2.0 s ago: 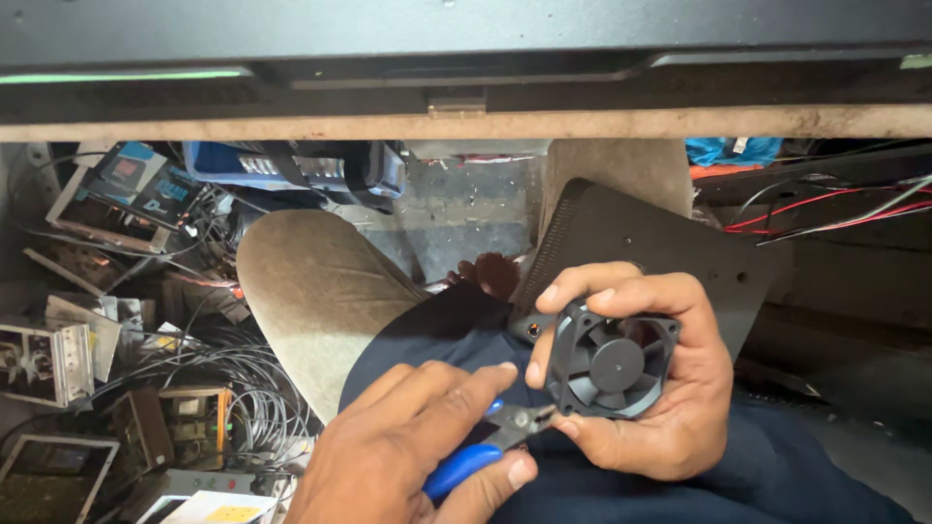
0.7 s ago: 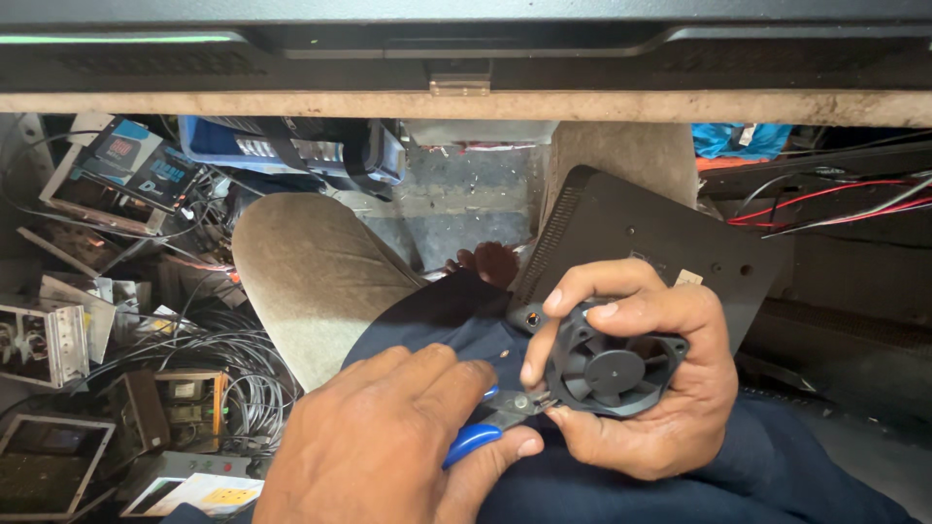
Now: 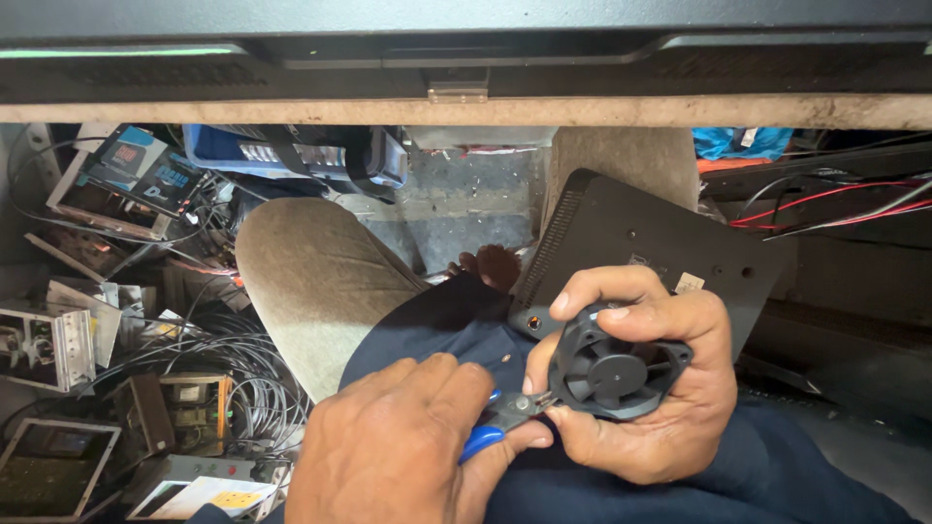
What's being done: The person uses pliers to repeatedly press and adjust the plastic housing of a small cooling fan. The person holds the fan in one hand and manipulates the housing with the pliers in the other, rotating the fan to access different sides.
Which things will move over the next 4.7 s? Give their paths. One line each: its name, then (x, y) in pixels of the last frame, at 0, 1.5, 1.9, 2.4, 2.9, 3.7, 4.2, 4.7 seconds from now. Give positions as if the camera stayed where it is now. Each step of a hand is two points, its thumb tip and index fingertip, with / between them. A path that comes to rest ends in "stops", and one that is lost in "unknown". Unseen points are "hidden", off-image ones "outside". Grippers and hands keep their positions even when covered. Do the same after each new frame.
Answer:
small black cooling fan: (616, 365) (627, 369) (627, 368) (627, 372) (618, 353) (619, 347) (608, 336) (613, 345)
left hand: (535, 443)/(467, 418) (520, 443)/(468, 425) (518, 445)/(465, 426) (511, 452)/(464, 422) (527, 435)/(468, 402) (542, 438)/(474, 410) (541, 443)/(480, 384) (534, 438)/(474, 385)
right hand: (553, 419)/(618, 311) (573, 401)/(640, 335) (571, 396)/(638, 331) (569, 390)/(646, 333) (568, 400)/(624, 309) (581, 401)/(618, 291) (590, 389)/(605, 277) (576, 396)/(616, 290)

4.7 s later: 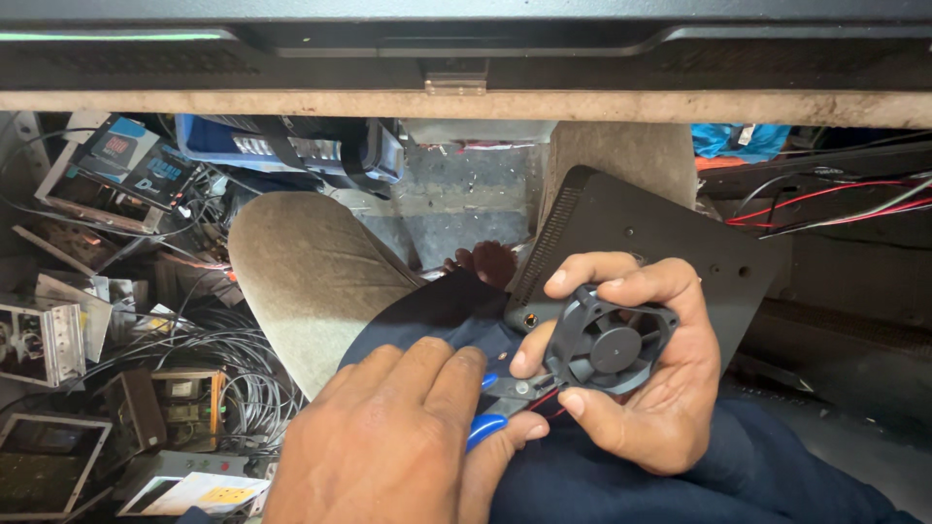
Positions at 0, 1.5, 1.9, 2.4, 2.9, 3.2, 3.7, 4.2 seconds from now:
small black cooling fan: (610, 344) (604, 357) (612, 357) (634, 357) (634, 360) (630, 359) (616, 354) (614, 342)
blue-handled cutting pliers: (499, 400) (492, 400) (496, 400) (512, 392) (511, 400) (507, 399) (497, 397) (475, 370)
left hand: (530, 436)/(469, 383) (515, 436)/(460, 376) (524, 430)/(457, 391) (541, 424)/(472, 374) (523, 434)/(453, 412) (519, 429)/(449, 413) (511, 442)/(436, 411) (416, 399)/(448, 315)
right hand: (572, 395)/(614, 288) (556, 408)/(602, 303) (557, 401)/(612, 315) (565, 391)/(648, 309) (566, 403)/(648, 311) (566, 399)/(640, 308) (556, 406)/(618, 309) (551, 392)/(607, 270)

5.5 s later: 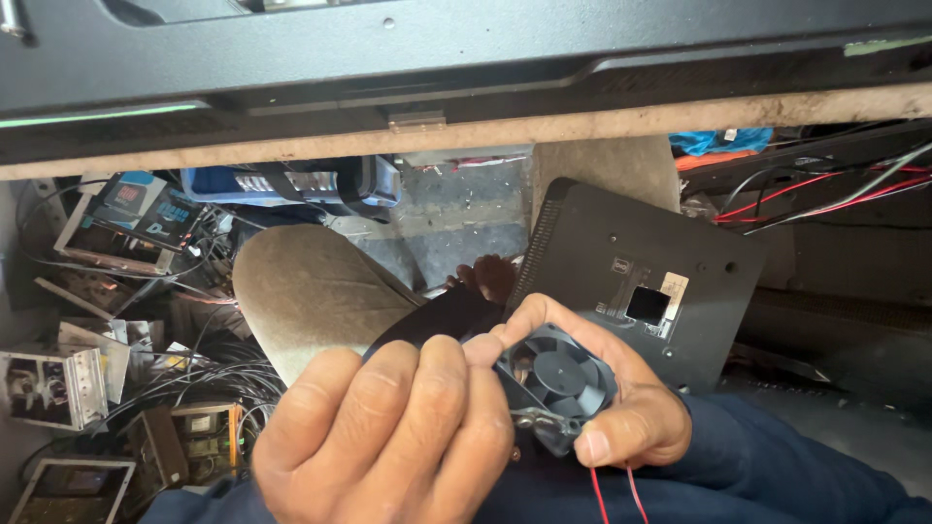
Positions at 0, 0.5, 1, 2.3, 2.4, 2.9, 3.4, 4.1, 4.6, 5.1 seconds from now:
small black cooling fan: (555, 384) (549, 389) (589, 366) (570, 318) (586, 316) (624, 327) stops
blue-handled cutting pliers: (520, 419) (501, 426) (413, 377) (539, 461) (547, 466) (582, 420) (592, 420) (592, 413) (585, 407) (584, 407)
left hand: (470, 342)/(463, 346) (451, 326)/(433, 355) (402, 347)/(393, 315) (554, 504)/(564, 493) (558, 492)/(562, 472) (591, 454)/(567, 406) (605, 453)/(573, 392) (592, 446)/(569, 390) (597, 435)/(557, 395) (598, 436)/(554, 391)
right hand: (588, 447)/(504, 342) (569, 461)/(513, 345) (562, 446)/(562, 298) (620, 283)/(563, 280) (639, 287)/(579, 277) (697, 337)/(619, 289) (699, 335)/(628, 292) (690, 324)/(622, 293) (686, 323)/(625, 300) (688, 326)/(627, 303)

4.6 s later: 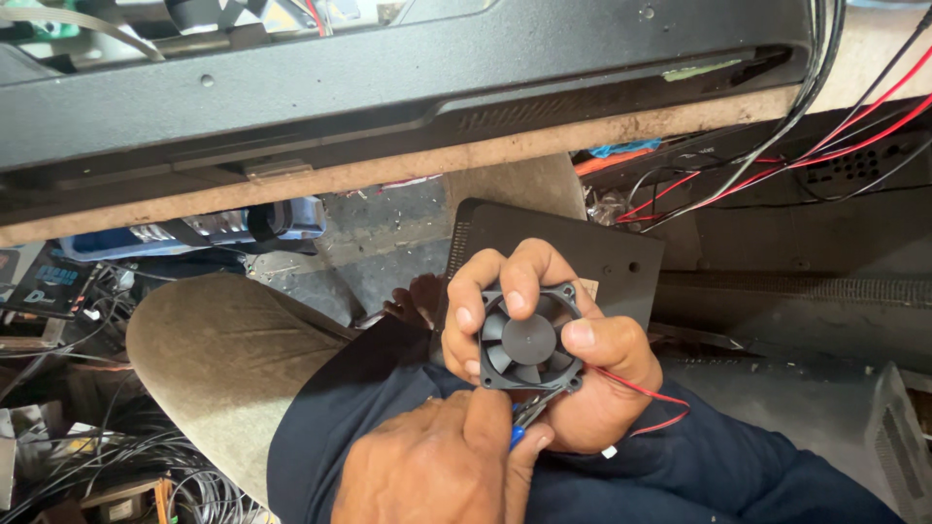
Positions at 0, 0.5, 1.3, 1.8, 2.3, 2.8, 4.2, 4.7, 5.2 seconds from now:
small black cooling fan: (529, 341) (530, 343) (536, 339) (539, 342) (539, 339) (546, 346) (536, 335) (524, 313) (520, 316)
blue-handled cutting pliers: (521, 422) (521, 422) (525, 424) (521, 432) (523, 431) (529, 432) (520, 426) (491, 423) (502, 411)
left hand: (536, 447)/(494, 414) (537, 449)/(490, 411) (536, 462)/(497, 413) (535, 473)/(498, 412) (540, 476)/(504, 405) (549, 465)/(512, 404) (535, 453)/(506, 401) (514, 450)/(499, 389) (520, 435)/(534, 381)
right hand: (583, 336)/(529, 319) (585, 340)/(531, 322) (589, 337)/(535, 315) (594, 354)/(541, 312) (597, 349)/(545, 309) (604, 361)/(551, 318) (589, 334)/(533, 312) (577, 281)/(511, 267) (581, 299)/(518, 269)

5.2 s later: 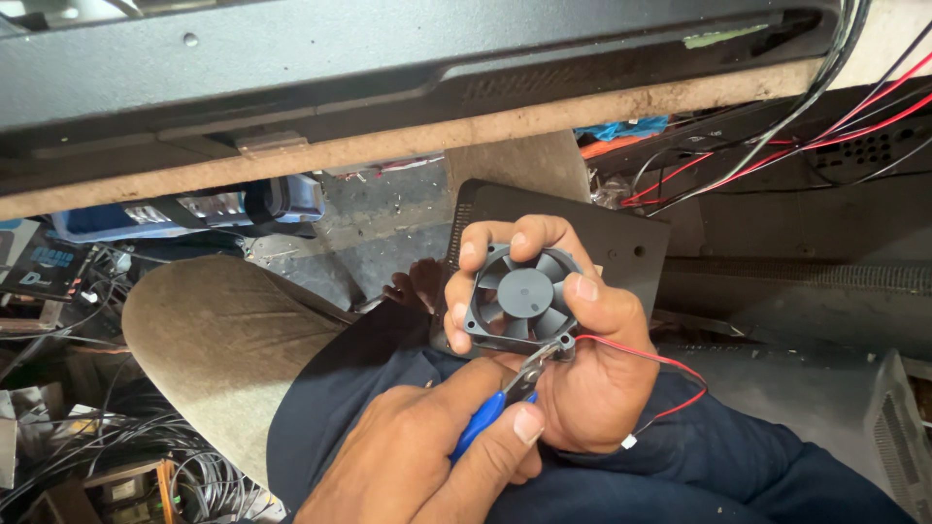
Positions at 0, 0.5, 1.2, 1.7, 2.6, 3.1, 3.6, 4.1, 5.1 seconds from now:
small black cooling fan: (524, 300) (522, 304) (503, 314) (506, 309) (514, 336) (516, 330) (545, 328) (545, 344) (538, 352)
blue-handled cutting pliers: (504, 396) (500, 401) (429, 368) (428, 433) (431, 447) (457, 452) (466, 433) (473, 402) (464, 376)
left hand: (522, 421)/(536, 366) (508, 432)/(509, 381) (503, 366)/(446, 360) (439, 463)/(464, 434) (422, 471)/(475, 479) (462, 480)/(488, 443) (490, 469)/(457, 391) (478, 458)/(435, 373) (497, 401)/(422, 361)
right hand: (587, 283)/(522, 252) (563, 298)/(520, 270) (538, 304)/(497, 272) (541, 368)/(548, 291) (467, 401)/(509, 256) (472, 382)/(559, 287) (488, 340)/(513, 269) (489, 348)/(510, 287) (492, 345)/(509, 292)

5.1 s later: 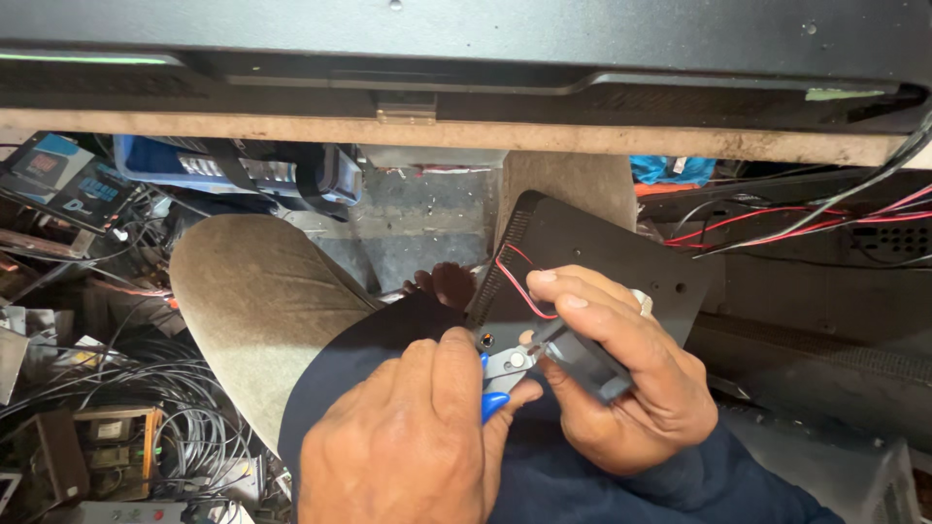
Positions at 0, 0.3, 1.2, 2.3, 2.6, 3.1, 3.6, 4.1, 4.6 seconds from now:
small black cooling fan: (585, 360) (584, 363) (581, 351) (572, 341) (561, 334) (561, 336) (559, 346) (554, 341) (565, 369)
blue-handled cutting pliers: (499, 373) (497, 374) (478, 369) (458, 365) (475, 386) (473, 351) (442, 359) (362, 342) (466, 383)
left hand: (527, 403)/(461, 349) (524, 399)/(454, 392) (471, 423)/(440, 314) (458, 411)/(421, 296) (457, 420)/(461, 290) (421, 346)/(423, 263) (463, 393)/(451, 309) (361, 400)/(333, 271) (447, 430)/(438, 328)
right hand: (536, 346)/(572, 295) (533, 346)/(571, 297) (527, 351)/(564, 296) (524, 344)/(548, 283) (525, 355)/(525, 294) (519, 349)/(525, 284) (526, 362)/(518, 305) (536, 362)/(524, 295) (514, 369)/(534, 298)

